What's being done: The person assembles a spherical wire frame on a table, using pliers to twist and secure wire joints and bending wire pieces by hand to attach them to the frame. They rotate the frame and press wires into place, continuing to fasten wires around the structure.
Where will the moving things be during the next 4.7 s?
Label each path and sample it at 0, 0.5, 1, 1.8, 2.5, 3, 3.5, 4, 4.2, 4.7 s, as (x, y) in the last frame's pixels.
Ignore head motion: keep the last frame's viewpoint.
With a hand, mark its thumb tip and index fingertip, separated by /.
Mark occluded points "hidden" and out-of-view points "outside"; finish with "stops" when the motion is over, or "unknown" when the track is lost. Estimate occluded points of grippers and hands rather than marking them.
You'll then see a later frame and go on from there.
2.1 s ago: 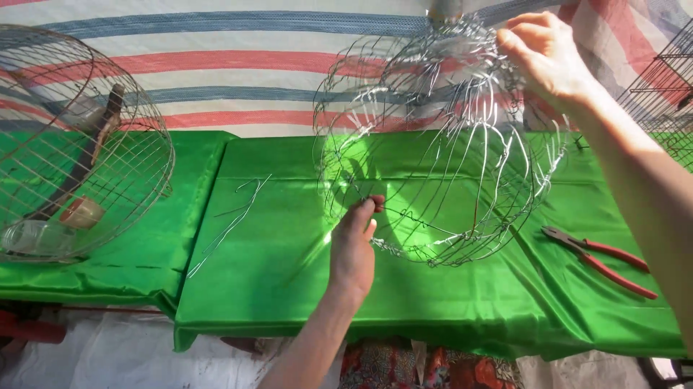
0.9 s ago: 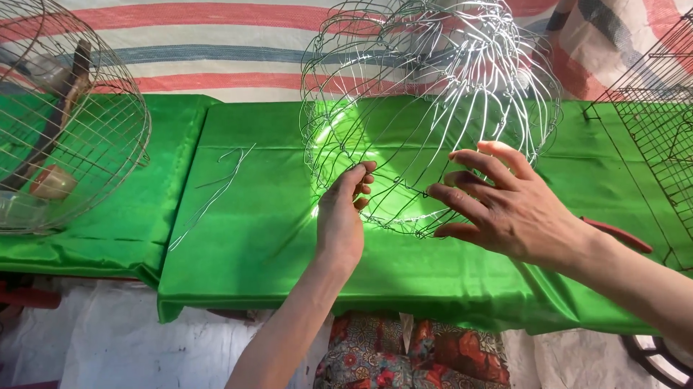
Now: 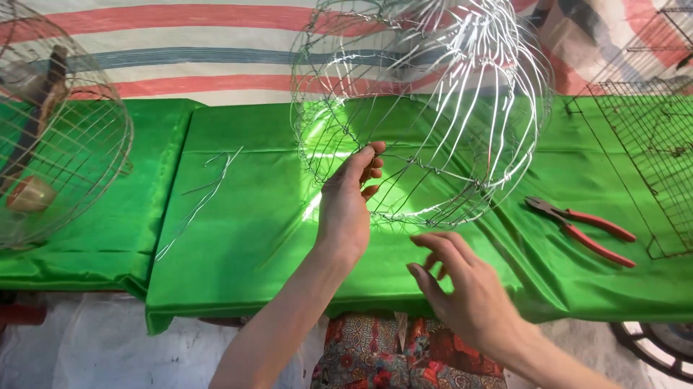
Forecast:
spherical silver wire frame: (422, 106) (436, 94) (431, 93) (423, 100) (423, 102) (421, 105) stops
left hand: (371, 152)/(386, 149) (398, 144)/(411, 141) (391, 150)/(405, 144) (383, 162)/(395, 153) (373, 171)/(386, 164) (378, 173)/(391, 166) (379, 170)/(391, 162) (386, 175)/(396, 169) (385, 181)/(396, 175) (389, 186)/(400, 181)
right hand: (413, 273)/(415, 241) (420, 211)/(429, 177) (423, 214)/(430, 176) (429, 218)/(430, 195) (435, 212)/(433, 187) (434, 212)/(440, 178) (421, 223)/(440, 185) (428, 220)/(432, 191) (413, 223)/(420, 199) (410, 220)/(430, 197)

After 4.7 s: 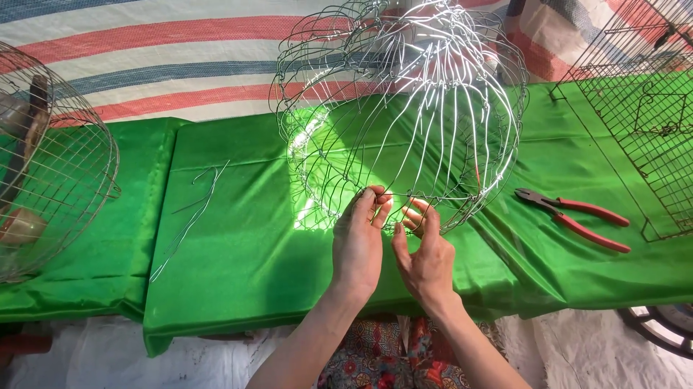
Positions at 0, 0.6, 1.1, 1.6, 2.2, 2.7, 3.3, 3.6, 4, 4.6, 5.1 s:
spherical silver wire frame: (401, 113) (402, 117) (403, 113) (405, 113) (401, 93) (397, 91) (394, 93) (392, 96) (391, 100) (404, 112) (400, 117)
left hand: (373, 195)/(383, 188) (372, 199)/(384, 193) (373, 178)/(385, 170) (372, 180)/(383, 172) (363, 134)/(373, 126) (351, 129)/(361, 120) (350, 132)/(360, 124) (350, 137)/(362, 129) (356, 150)/(368, 142) (379, 185)/(388, 178) (383, 222)/(382, 199)
right hand: (398, 226)/(416, 201) (412, 233)/(416, 207) (423, 228)/(417, 216) (425, 230)/(425, 225) (410, 235)/(416, 211) (405, 214)/(405, 208) (391, 211)/(395, 218) (391, 213)/(397, 221) (397, 216)/(410, 238) (414, 254)/(421, 238) (454, 228)/(438, 214)

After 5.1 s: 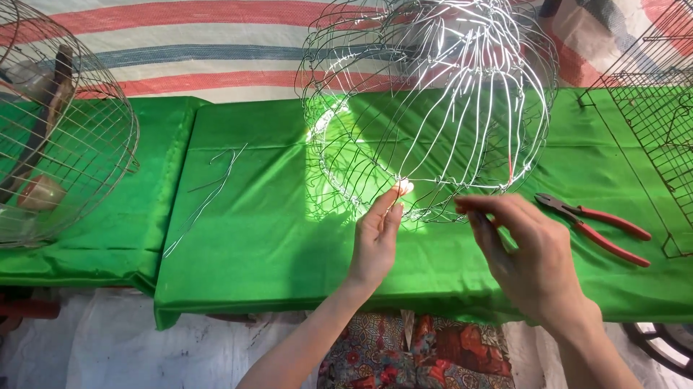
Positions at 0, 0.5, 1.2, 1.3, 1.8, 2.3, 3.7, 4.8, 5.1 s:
spherical silver wire frame: (427, 105) (423, 107) (423, 100) (421, 95) (409, 90) (404, 85) (416, 87) stops
left hand: (400, 208)/(400, 187) (348, 224)/(353, 211) (346, 181)/(344, 169) (347, 181)/(345, 169) (340, 177)/(337, 174) (360, 156)/(359, 145) (371, 149)/(370, 143) (379, 157)/(371, 148) (372, 150)/(368, 146)
right hand: (474, 217)/(459, 201) (436, 183)/(425, 167) (422, 181)/(413, 165) (418, 180)/(411, 165) (419, 177)/(408, 163) (407, 173)/(395, 145) (383, 177)/(386, 131) (383, 178)/(379, 136) (383, 179)/(382, 140)

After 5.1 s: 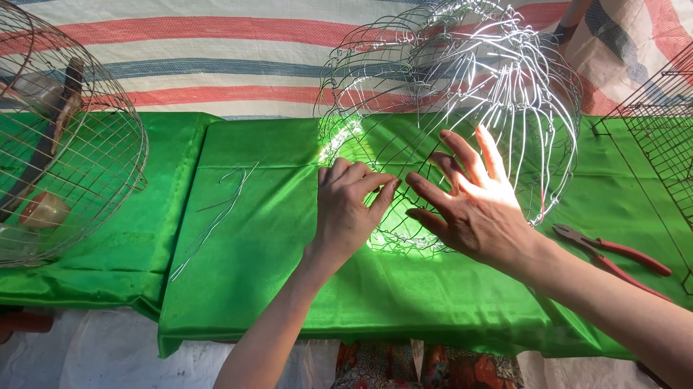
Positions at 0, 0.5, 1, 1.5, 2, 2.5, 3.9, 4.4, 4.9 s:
spherical silver wire frame: (448, 126) (448, 124) (449, 121) (451, 126) (447, 129) (437, 131) (420, 129) (441, 131) (452, 134)
left hand: (397, 186)/(392, 180) (395, 180)/(387, 174) (398, 177)/(388, 178) (403, 190)/(389, 176) (345, 173)/(346, 162) (370, 161)/(356, 136) (310, 173)/(308, 158) (301, 159)/(307, 156) (305, 133)/(313, 141)
right hand: (410, 218)/(410, 177) (409, 216)/(412, 179) (411, 215)/(415, 180) (407, 215)/(413, 177) (417, 211)/(418, 167) (424, 155)/(411, 120) (369, 149)/(357, 128) (545, 65)/(549, 85) (521, 28)/(537, 46)

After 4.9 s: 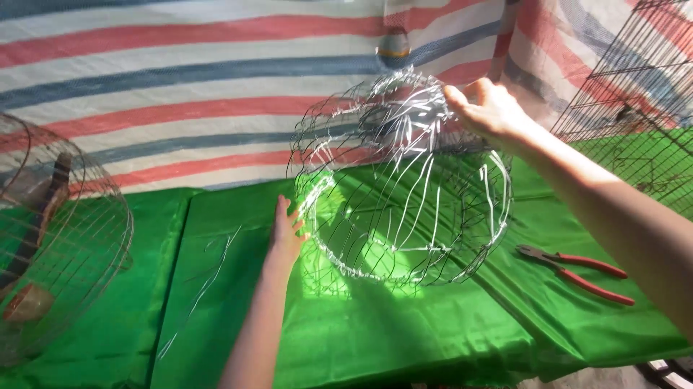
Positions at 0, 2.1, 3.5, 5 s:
spherical silver wire frame: (403, 179) (412, 190) (418, 196) (415, 190)
left hand: (278, 194)/(287, 200) (320, 283)/(314, 274) (406, 300)/(400, 289) (373, 241)/(366, 238)

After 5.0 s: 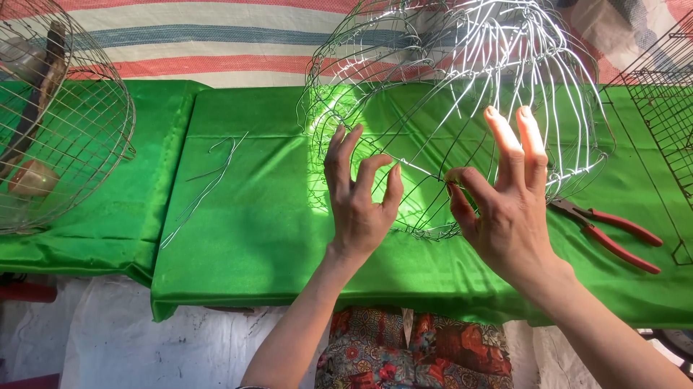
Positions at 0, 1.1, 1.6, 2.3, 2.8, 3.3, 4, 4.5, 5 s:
spherical silver wire frame: (455, 112) (447, 104) stops
left hand: (393, 166)/(386, 161) (364, 156)/(376, 134) (363, 153)/(374, 133) (365, 142)/(379, 134) (371, 153)/(381, 134) (387, 166)/(379, 130) (425, 205)/(411, 203) (417, 210)/(402, 204) (387, 222)/(396, 221)
right hand: (458, 184)/(453, 179) (437, 187)/(442, 157) (440, 182)/(440, 172) (428, 173)/(433, 173) (433, 176)/(437, 171) (433, 177)/(446, 175) (442, 165)/(443, 168) (446, 162)/(453, 171) (454, 170)/(459, 173)

